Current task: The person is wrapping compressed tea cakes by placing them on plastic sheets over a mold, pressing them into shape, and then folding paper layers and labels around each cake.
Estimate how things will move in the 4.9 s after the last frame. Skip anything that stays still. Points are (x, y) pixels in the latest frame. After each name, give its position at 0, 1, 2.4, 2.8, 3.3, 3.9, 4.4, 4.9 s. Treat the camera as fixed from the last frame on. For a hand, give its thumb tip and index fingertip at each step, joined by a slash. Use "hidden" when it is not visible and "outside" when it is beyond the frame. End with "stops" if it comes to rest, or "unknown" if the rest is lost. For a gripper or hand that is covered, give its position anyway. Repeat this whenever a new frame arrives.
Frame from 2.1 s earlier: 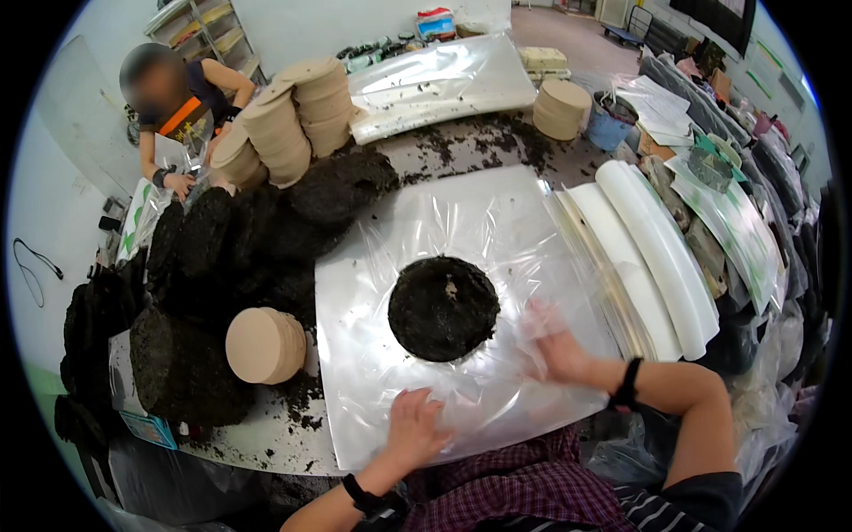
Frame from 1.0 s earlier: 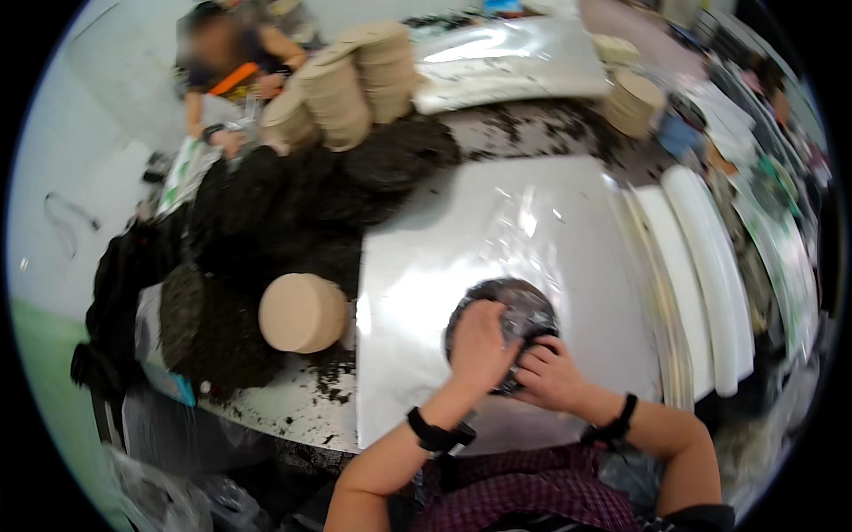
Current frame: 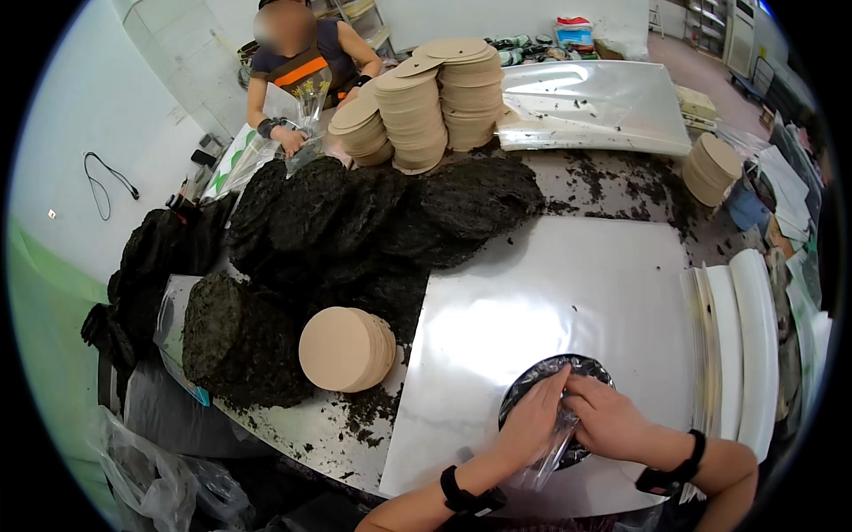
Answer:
dark round pressed cake: (556, 407) (578, 399) (560, 416) (556, 400) (560, 410) (606, 380) (572, 169) hidden
metal ring mold: (556, 411) (553, 402) (553, 402) (553, 402) (560, 406) (457, 473) (501, 473) (531, 445)
clear plastic sheet: (558, 415) (573, 398) (563, 414) (555, 399) (560, 407) (606, 382) (573, 170) hidden
clear plastic sheet: (549, 339) (549, 339) (549, 339) (549, 339) (549, 339) (549, 339) (550, 365) (550, 371)
round green and white label: hidden (759, 378) (641, 400) (572, 415) (558, 407) hidden hidden hidden
white label backing sheet: (754, 346) (756, 358) (750, 374) stops
left hand: (574, 421)/(570, 370) (575, 417)/(585, 369) (575, 421)/(571, 374) (578, 414)/(561, 365) (520, 388)/(520, 370) (422, 439)/(427, 426) (422, 499)/(430, 483) (444, 492)/(444, 482)
right hand: (576, 423)/(570, 403) (775, 368)/(769, 366) (631, 422)/(651, 383) (546, 447)/(583, 389) (522, 440)/(519, 406) (635, 407)/(632, 386) (626, 302)/(604, 272) (549, 511)/(562, 498)

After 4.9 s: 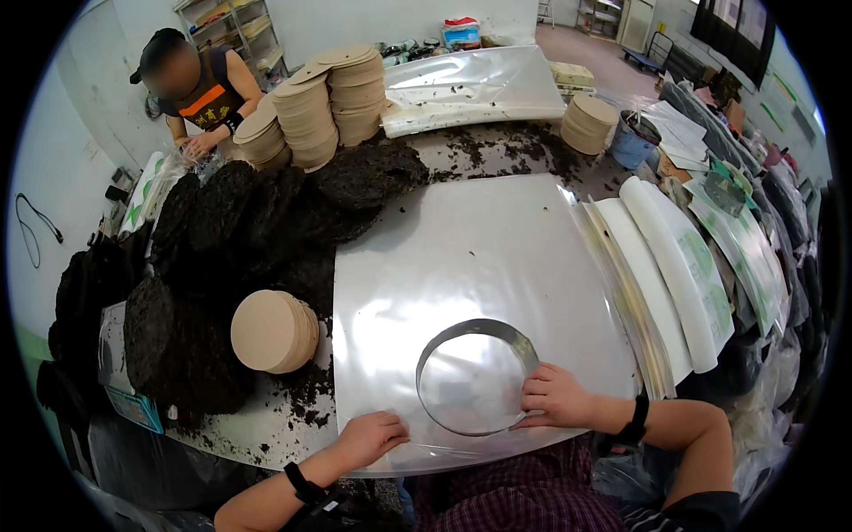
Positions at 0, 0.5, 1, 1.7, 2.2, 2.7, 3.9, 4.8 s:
dark round pressed cake: (371, 174) (371, 174) (371, 174) (459, 187) (462, 284) (455, 279) (456, 300) (457, 329)
metal ring mold: (478, 376) (458, 296) (458, 296) (458, 296) (458, 296) (458, 296) (458, 296) (459, 333)
clear plastic sheet: (479, 319) (472, 320) (468, 313) (468, 313) (468, 313) (468, 313) (468, 324) (462, 308)
round cardboard disc: (265, 330) (265, 330) (262, 324) (467, 287) hidden hidden hidden hidden
left hand: (407, 441)/(405, 431) (407, 441)/(401, 434) (292, 345)/(283, 313) (496, 296)/(486, 258) (480, 278)/(451, 220) (481, 303)/(467, 249) (459, 443)/(455, 415) (458, 319)/(453, 298)
right hand: (522, 431)/(528, 412) (508, 454)/(489, 429) (390, 206)/(374, 157) (497, 138)/(493, 128) (490, 253)/(504, 229) (464, 292)/(435, 245) (518, 376)/(516, 333) (492, 320)/(512, 285)

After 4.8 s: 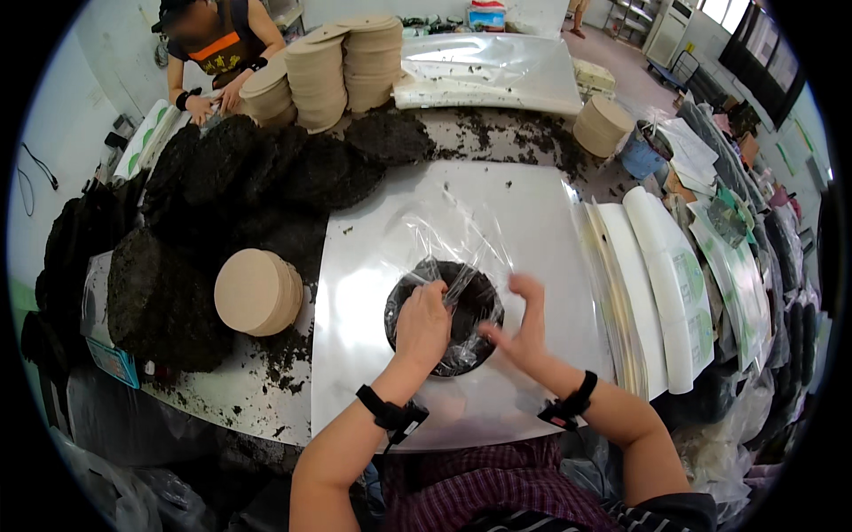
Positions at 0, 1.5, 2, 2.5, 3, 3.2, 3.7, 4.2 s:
dark round pressed cake: (445, 317) (454, 303) (466, 304) (470, 310) (452, 312) (445, 312) (448, 320) (511, 357)
metal ring mold: (445, 321) (451, 312) (451, 312) (451, 312) (451, 312) (446, 319) (366, 379) (470, 286)
clear plastic sheet: (450, 295) (428, 311) (432, 309) (442, 316) (449, 320) (447, 320) (457, 316) (512, 371)
round green and white label: hidden (689, 264) (688, 276) (681, 246) (459, 299) (444, 312) (442, 325) hidden
left hand: (447, 307)/(445, 286) (463, 311)/(458, 269) (477, 311)/(470, 276) (485, 321)/(488, 278) (450, 312)/(427, 266) (398, 293)/(391, 274) (317, 351)/(317, 326) (363, 387)/(364, 383)
right hand: (482, 313)/(506, 281) (638, 280)/(640, 268) (666, 287)/(671, 287) (678, 270)/(671, 261) (450, 330)/(449, 275) (418, 347)/(409, 302) (459, 369)/(456, 341) (540, 255)/(523, 260)

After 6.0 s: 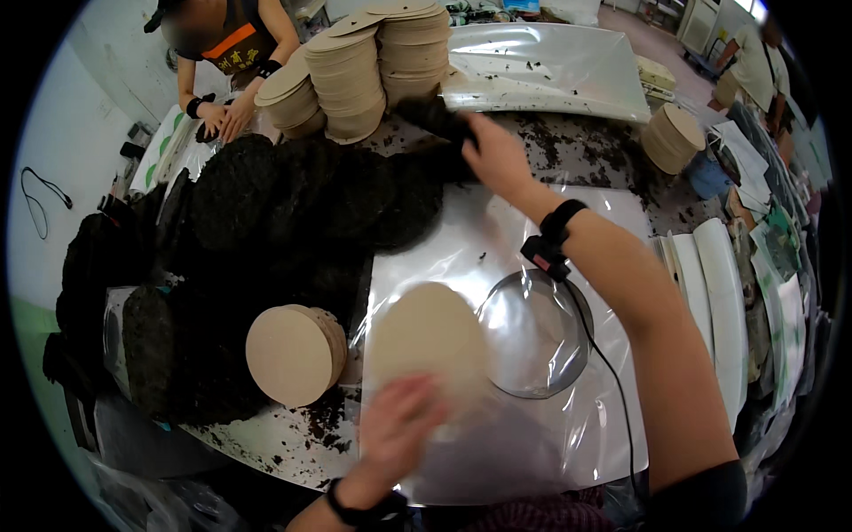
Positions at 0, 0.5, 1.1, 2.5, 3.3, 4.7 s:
dark round pressed cake: (437, 120) (558, 265) (530, 332) (511, 328) (524, 346) (500, 375)
metal ring mold: (532, 334) (532, 334) (532, 334) (532, 334) (531, 369) (545, 399)
clear plastic sheet: (513, 343) (513, 343) (513, 343) (513, 343) (501, 339) (492, 365)
round cardboard disc: (429, 352) (536, 370) hidden hidden hidden hidden
left hand: (440, 420)/(446, 391) (553, 326)/(545, 306) (566, 393)/(573, 321) (535, 390)/(543, 335) (517, 447)/(474, 400) (563, 399)/(571, 359)
right hand: (467, 147)/(464, 115) (640, 257)/(622, 230) (572, 335)/(592, 305) (580, 482)/(586, 465) (524, 413)/(542, 410) (626, 387)/(623, 373)

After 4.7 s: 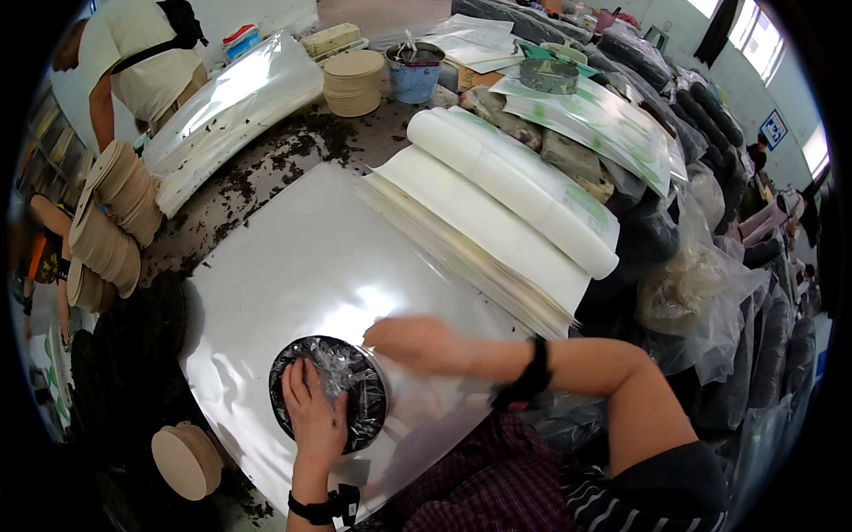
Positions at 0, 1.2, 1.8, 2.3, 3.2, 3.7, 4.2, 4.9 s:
dark round pressed cake: (328, 394) (341, 407) (324, 427) (294, 453) hidden hidden hidden hidden
dark round pressed cake: (160, 315) (160, 315) (160, 315) (160, 315) (160, 315) (160, 315) (165, 327) (218, 264)
metal ring mold: (330, 394) (330, 394) (330, 394) (358, 463) (411, 501) (312, 359) stops
clear plastic sheet: (332, 386) (336, 394) (354, 399) (337, 410) hidden hidden hidden hidden
clear plastic sheet: (346, 326) (346, 326) (346, 326) (346, 326) (350, 344) (344, 350) (326, 368) (326, 368)
round green and white label: hidden (629, 143) (317, 423) (295, 454) hidden hidden hidden hidden
round cardboard disc: (180, 463) (180, 463) (180, 463) (180, 463) (180, 463) (180, 463) (180, 476) (304, 352)
left hand: (339, 399)/(309, 365) (353, 409)/(320, 381) (323, 443)/(283, 411) (272, 470)/(266, 452) (258, 491)/(258, 485) (328, 529)/(321, 521) (189, 503)/(171, 489) (304, 376)/(279, 339)
right hand: (381, 356)/(368, 345) (637, 190)/(621, 179) (312, 435)/(283, 394) (322, 462)/(300, 427) (462, 529)/(448, 527) (445, 501)/(413, 492) (177, 328)/(158, 321) (251, 216)/(240, 182)

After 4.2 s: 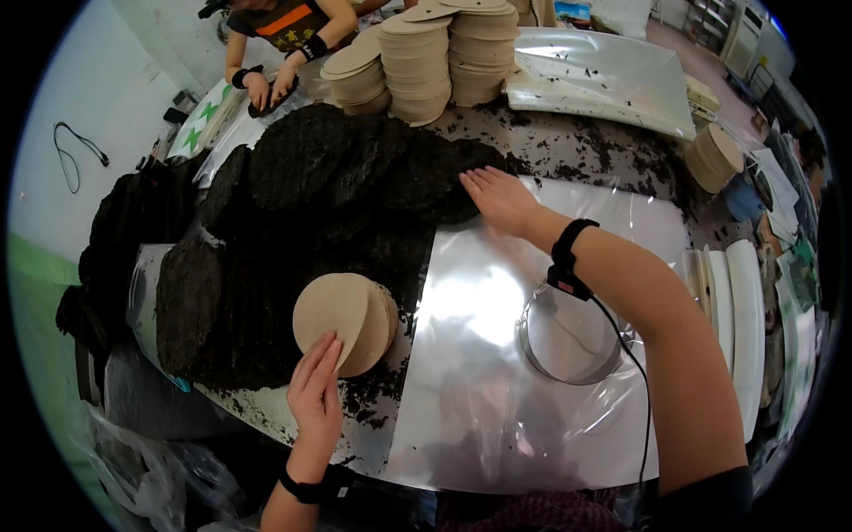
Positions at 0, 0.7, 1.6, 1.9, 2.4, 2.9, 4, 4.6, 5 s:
dark round pressed cake: (463, 180) (642, 214) (586, 316) (578, 316) (587, 346) (575, 405) (598, 387) (616, 357) (606, 358)
metal ring mold: (572, 331) (572, 331) (572, 331) (572, 331) (572, 331) (572, 331) (563, 373) (576, 353) (576, 353)
clear plastic sheet: (552, 339) (552, 339) (552, 339) (552, 339) (570, 352) (562, 381) (566, 334) (551, 350) (554, 344)
round cardboard disc: (332, 321) (575, 315) hidden hidden hidden hidden hidden hidden hidden
left hand: (340, 369)/(338, 342) (580, 338)/(594, 296) (601, 362)/(618, 299) (581, 358)/(591, 301) (602, 373)/(598, 361) (562, 486)/(570, 458) (573, 382)/(583, 345) (589, 368)/(597, 315) (580, 368)/(598, 319)
right hand: (484, 194)/(465, 168) (704, 223)/(697, 186) (617, 326)/(645, 287) (579, 345)/(563, 296) (624, 430)/(640, 387) (620, 448)/(637, 409) (623, 330)/(632, 284) (614, 370)/(612, 352) (753, 372)/(759, 367)

